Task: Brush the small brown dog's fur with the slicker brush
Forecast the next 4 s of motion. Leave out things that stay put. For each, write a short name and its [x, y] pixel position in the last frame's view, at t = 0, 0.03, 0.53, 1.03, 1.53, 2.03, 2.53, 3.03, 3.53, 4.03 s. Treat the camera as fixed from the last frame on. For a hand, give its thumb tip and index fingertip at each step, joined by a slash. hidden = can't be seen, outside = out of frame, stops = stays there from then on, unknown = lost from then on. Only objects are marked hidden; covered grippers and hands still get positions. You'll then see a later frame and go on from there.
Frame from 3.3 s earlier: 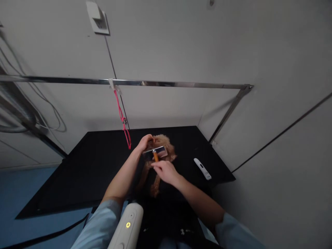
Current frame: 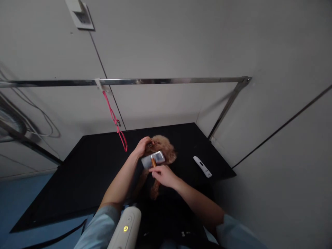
slicker brush with orange handle: [153, 160] [154, 155] [159, 164] [152, 162] [159, 164] [153, 159] [159, 167] [158, 155] [158, 173] [161, 152]
right hand: [155, 173]/[150, 172] [155, 172]/[150, 170] [156, 174]/[152, 174] [154, 173]/[149, 171] [156, 174]/[152, 175] [154, 173]/[151, 175] [155, 175]/[152, 176] [157, 172]/[152, 168] [156, 178]/[153, 166] [158, 170]/[157, 155]

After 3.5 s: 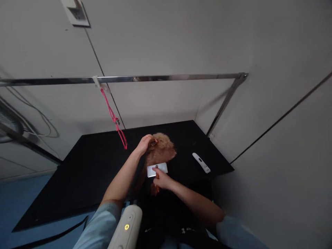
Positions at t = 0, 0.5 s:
slicker brush with orange handle: [157, 169] [159, 149]
right hand: [155, 174]/[152, 162] [157, 166]/[155, 152]

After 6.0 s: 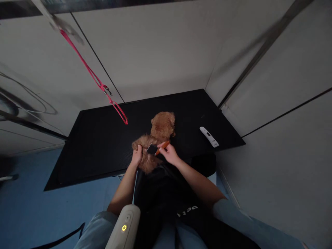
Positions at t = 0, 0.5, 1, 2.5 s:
slicker brush with orange handle: [156, 150] [158, 150] [158, 147] [182, 156]
left hand: [142, 143]/[144, 144] [150, 144]/[151, 144] [148, 143]/[151, 143] [146, 155]/[146, 156]
right hand: [164, 144]/[164, 143] [164, 142]/[164, 141] [165, 142]/[165, 140] [179, 157]/[180, 156]

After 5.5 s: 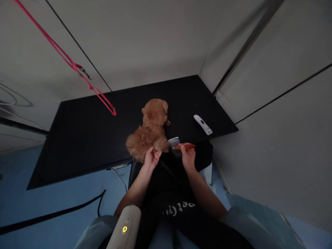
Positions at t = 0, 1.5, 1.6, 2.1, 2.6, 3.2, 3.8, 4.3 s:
slicker brush with orange handle: [176, 145] [163, 146] [170, 144] [179, 147] [168, 142] [169, 143] [163, 152] [158, 134]
right hand: [178, 146]/[179, 146] [169, 143]/[169, 143] [171, 144]/[171, 144] [181, 147]/[181, 147] [173, 140]/[173, 140] [171, 143]/[171, 142] [170, 147]/[170, 147] [162, 135]/[162, 134]

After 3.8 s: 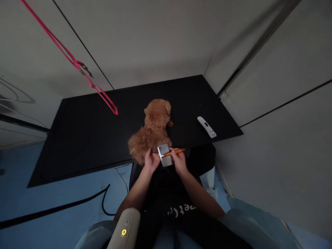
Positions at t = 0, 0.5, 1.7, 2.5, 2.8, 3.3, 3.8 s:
slicker brush with orange handle: [166, 155] [162, 136] [167, 120] [164, 124] [159, 122] [158, 136] [165, 122]
small brown dog: [152, 133] [150, 134] [154, 134] [158, 138] stops
left hand: [151, 146]/[159, 145] [148, 157]/[146, 166] [147, 141]/[147, 138] [159, 158]/[156, 150] [162, 163]/[162, 153] [162, 161]/[164, 154] [146, 148]/[146, 142]
right hand: [174, 150]/[173, 150] [166, 138]/[166, 136] [164, 127]/[164, 124] [162, 127]/[162, 125] [158, 126]/[160, 125] [160, 130]/[162, 128] [167, 122]/[169, 120]

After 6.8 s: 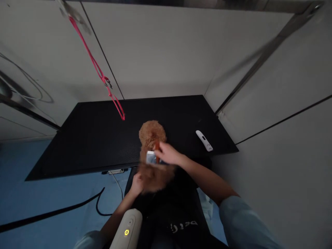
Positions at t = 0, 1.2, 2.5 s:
slicker brush with orange handle: [154, 156] [163, 144] [178, 143]
right hand: [159, 144]/[160, 142] [163, 143]/[164, 141] [181, 143]/[180, 141]

